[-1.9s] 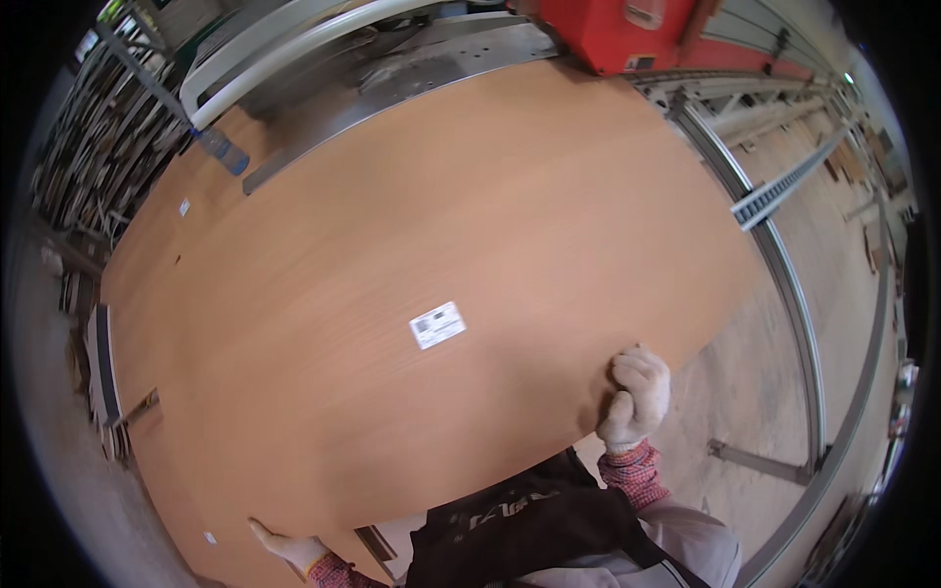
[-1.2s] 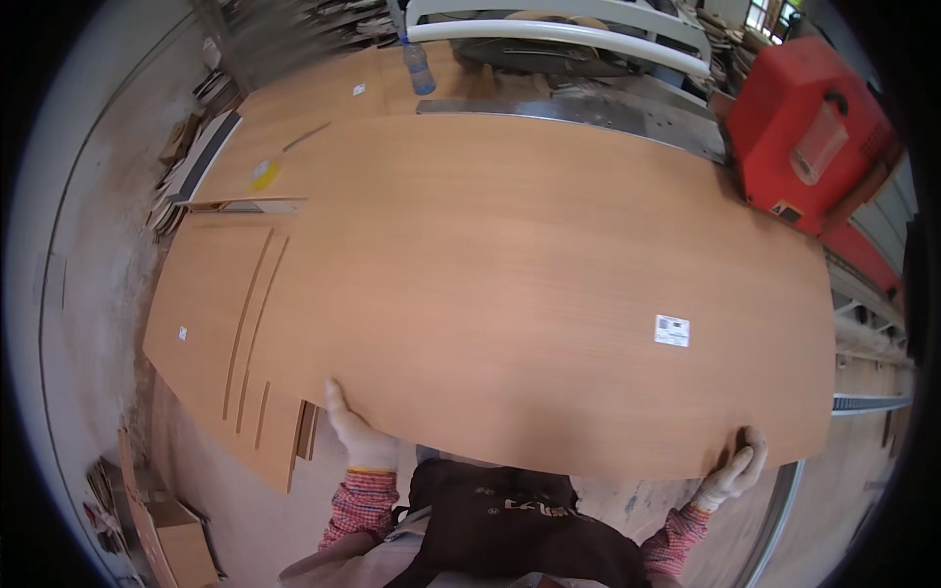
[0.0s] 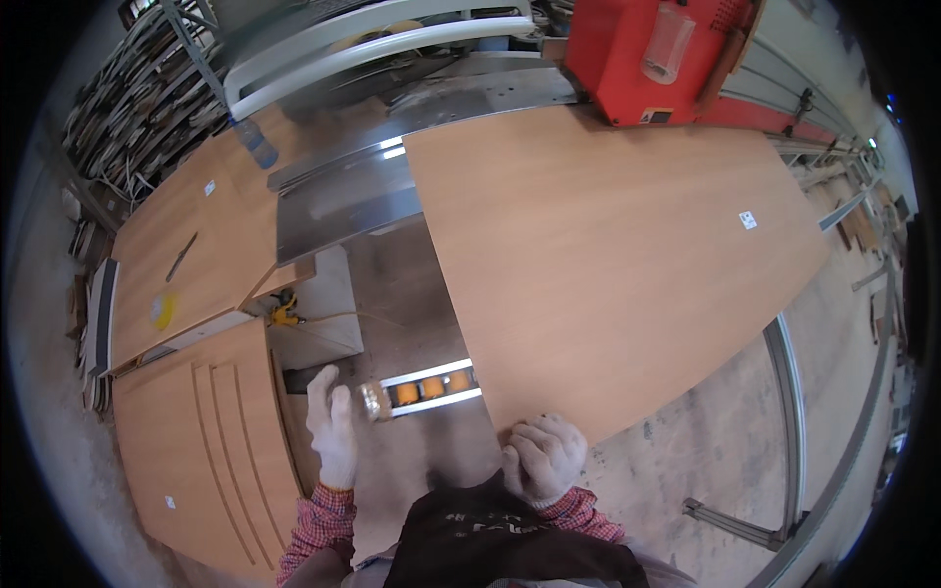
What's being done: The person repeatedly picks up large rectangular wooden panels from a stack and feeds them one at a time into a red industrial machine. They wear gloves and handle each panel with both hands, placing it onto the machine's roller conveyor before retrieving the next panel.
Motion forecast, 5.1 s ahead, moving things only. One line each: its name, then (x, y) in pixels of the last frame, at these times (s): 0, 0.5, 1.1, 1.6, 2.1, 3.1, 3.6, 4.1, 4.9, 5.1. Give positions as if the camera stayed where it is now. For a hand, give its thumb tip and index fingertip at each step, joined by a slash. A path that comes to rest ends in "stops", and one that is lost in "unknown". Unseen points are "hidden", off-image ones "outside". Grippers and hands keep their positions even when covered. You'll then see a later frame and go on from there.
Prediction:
wooden panel with white label: (625, 257) (685, 231) (827, 181) stops
wooden panel with white label: (169, 470) (169, 470) (169, 470) (166, 491) (176, 508) (247, 470) (391, 419) (450, 364) (455, 276) (489, 261)
left hand: (339, 389)/(339, 372) (377, 348)/(377, 341) (293, 457)/(274, 448) (266, 565)/(276, 561) (291, 583)/(300, 571) (242, 559)/(243, 540) (251, 500)/(260, 476) (326, 481)/(353, 456) (317, 302)/(330, 302) (332, 296)/(345, 298)
right hand: (509, 442)/(515, 439) (669, 366)/(664, 360) (508, 403)/(496, 378) (204, 360)/(206, 345) (251, 419)/(259, 393) (469, 443)/(468, 405) (605, 359)/(588, 341) (494, 455)/(497, 443) (455, 452)/(459, 439) (475, 456)/(479, 443)

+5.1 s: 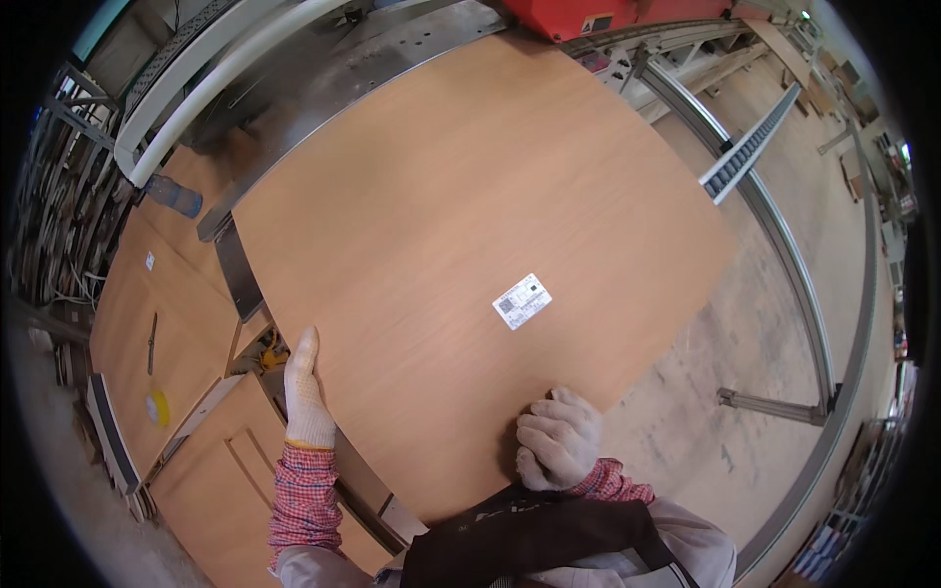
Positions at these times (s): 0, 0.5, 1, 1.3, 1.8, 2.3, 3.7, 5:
wooden panel with white label: (478, 250) (650, 156) (714, 122) (726, 127) (724, 118) (807, 82) stops
wooden panel with white label: (213, 522) (213, 522) (213, 522) (213, 522) (213, 522) (265, 520) (345, 446) (412, 293)
left hand: (312, 330)/(325, 322) (408, 251)/(413, 252) (511, 170)/(504, 171) (571, 131)/(559, 146) (479, 353)/(443, 328) outside outside (343, 529)/(346, 502)
right hand: (523, 444)/(524, 432) (638, 350)/(640, 336) (642, 332)/(647, 321) (701, 266)/(703, 262) (732, 164)/(730, 167) (374, 465)/(346, 448) (352, 478)/(348, 446) (607, 157)/(616, 159)

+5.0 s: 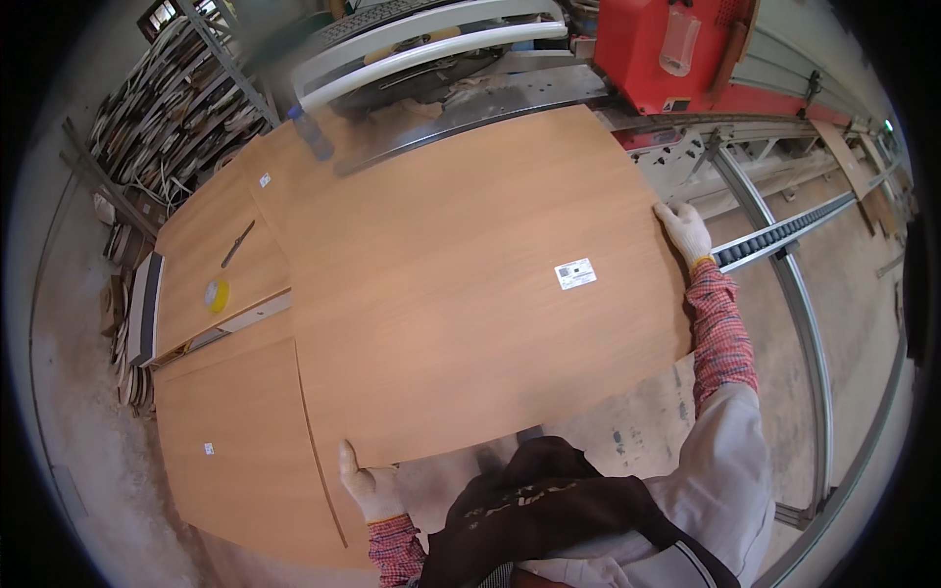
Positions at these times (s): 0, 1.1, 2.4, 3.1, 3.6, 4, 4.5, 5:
wooden panel with white label: (478, 279) (504, 257) (662, 198) (736, 192) (775, 199) (851, 152) stops
wooden panel with white label: (235, 441) (235, 441) (235, 441) (235, 441) (235, 441) (265, 421) (295, 431) (289, 451)
left hand: (340, 445)/(354, 425) (320, 302)/(334, 304) (514, 230)/(510, 236) (644, 188)/(634, 202) (386, 431)/(361, 427) (340, 555)/(347, 559) (325, 558)/(335, 555) (349, 583)/(357, 570)
right hand: (656, 209)/(666, 215) (514, 404)/(517, 393) (720, 305)/(713, 297) (707, 290)/(705, 291) (761, 238)/(757, 236) (374, 378)/(366, 353) (316, 365)/(316, 340) (375, 439)/(384, 425)

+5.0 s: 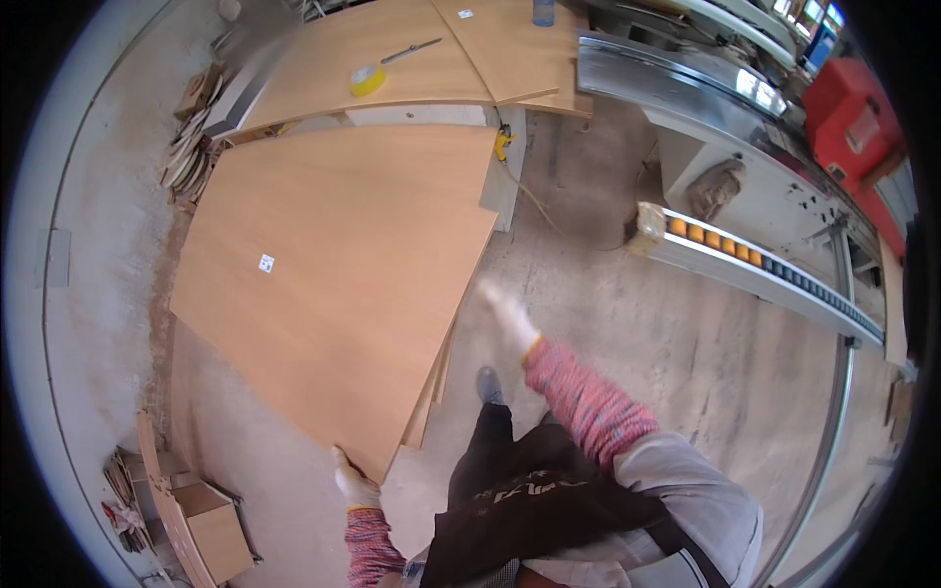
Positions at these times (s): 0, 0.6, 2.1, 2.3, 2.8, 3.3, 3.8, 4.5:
wooden panel with white label: (331, 279) (522, 305) (769, 230) (793, 233) (746, 184) (697, 161) (698, 182) (787, 180)
left hand: (331, 445)/(346, 433) (314, 408)/(333, 383) (494, 247)/(490, 226) (521, 245)/(517, 222) (488, 273)/(478, 243) (342, 229)/(363, 230) (371, 237)/(364, 229) (513, 262)/(527, 252)
right hand: (477, 291)/(485, 284) (678, 274)/(660, 256) (782, 311)/(794, 316) (783, 338)/(800, 340) (706, 300)/(716, 290) (722, 301)/(729, 290) (741, 319)/(748, 305) (821, 333)/(818, 324)

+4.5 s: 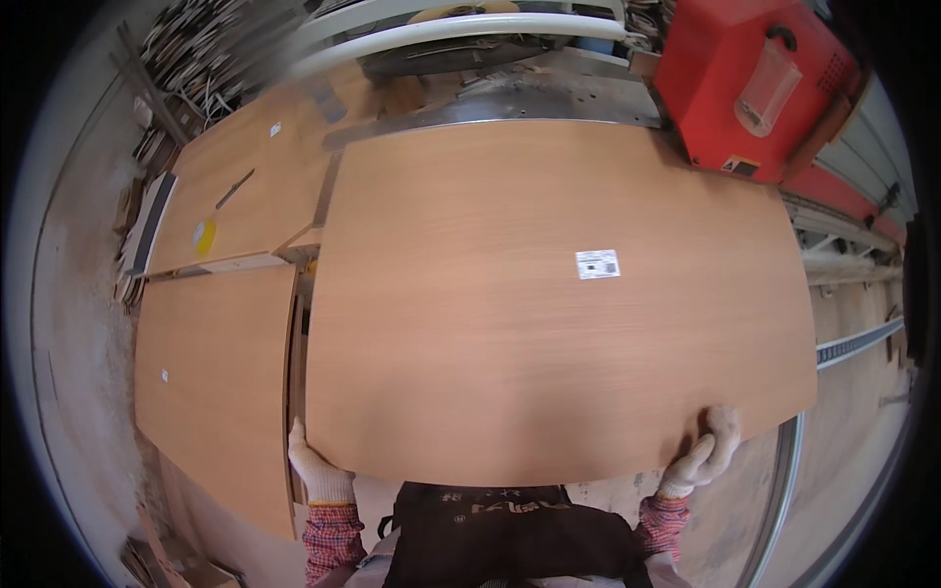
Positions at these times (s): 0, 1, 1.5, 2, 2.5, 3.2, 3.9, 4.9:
wooden panel with white label: (551, 294) (750, 369) (772, 365) (857, 499) stops
large wooden panel with white label: (213, 390) (213, 390) (213, 390) (213, 390) (201, 404) (226, 449) (229, 454) (297, 449)
left hand: (296, 414)/(316, 397) (548, 433)/(571, 430) (485, 443)/(506, 440) (268, 526)/(276, 523) (247, 493)/(261, 483) (260, 521)/(268, 513) (190, 482)/(203, 474) (241, 514)/(253, 498)
right hand: (703, 436)/(707, 416) (576, 437)/(579, 436) (730, 389)/(726, 386) (547, 431)/(558, 407) (305, 435)/(322, 441) (412, 457)/(410, 455) (394, 471)/(419, 465) (618, 330)/(635, 326)

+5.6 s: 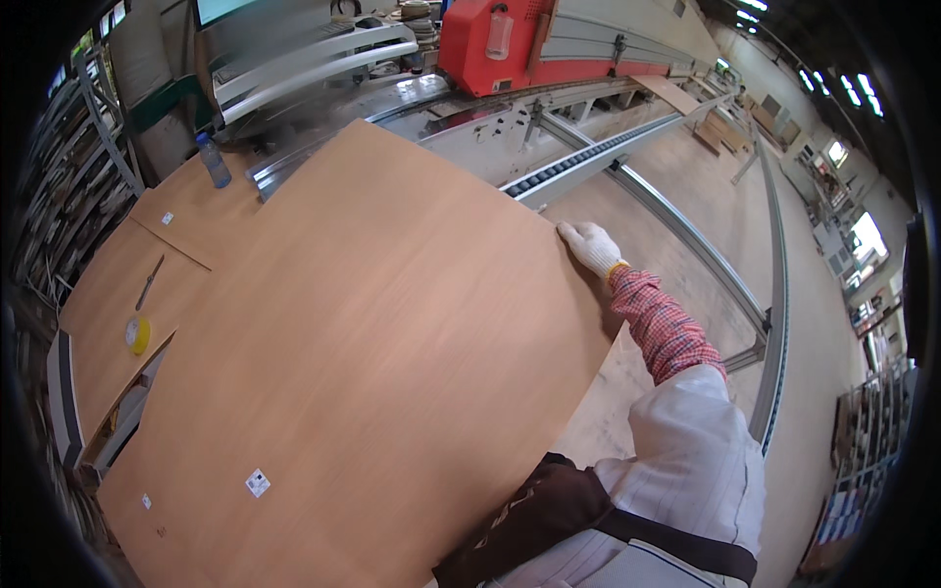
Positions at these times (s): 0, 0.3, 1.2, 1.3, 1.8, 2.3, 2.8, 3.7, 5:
large wooden panel with white label: (360, 367) (353, 372) (290, 382) (291, 381) (285, 365) (302, 363) (319, 369) (367, 292) (460, 223)
left hand: outside/(331, 587) outside outside outside/(326, 587) (308, 587)/(315, 580) outside outside (265, 565)/(256, 560) (366, 505)/(358, 477)
right hand: (561, 226)/(567, 234) (580, 246)/(585, 251) (613, 237)/(629, 247) (620, 238)/(634, 248) (630, 234)/(644, 246) (593, 243)/(603, 251) (571, 241)/(578, 251) (556, 313)/(555, 301) (635, 239)/(626, 235)

